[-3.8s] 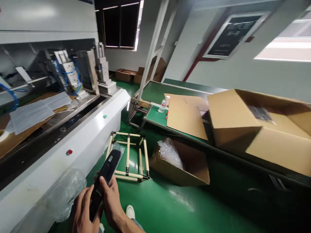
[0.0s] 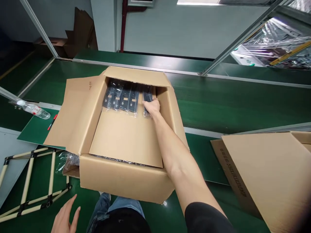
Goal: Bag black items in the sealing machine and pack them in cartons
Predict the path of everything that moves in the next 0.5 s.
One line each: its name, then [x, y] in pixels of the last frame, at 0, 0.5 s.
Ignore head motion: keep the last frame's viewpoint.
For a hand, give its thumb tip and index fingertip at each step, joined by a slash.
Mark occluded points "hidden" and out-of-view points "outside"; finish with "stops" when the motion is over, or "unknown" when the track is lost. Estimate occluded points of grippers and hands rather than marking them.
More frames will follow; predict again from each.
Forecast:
left hand: [78, 202]/[77, 193] [68, 190]/[56, 179]

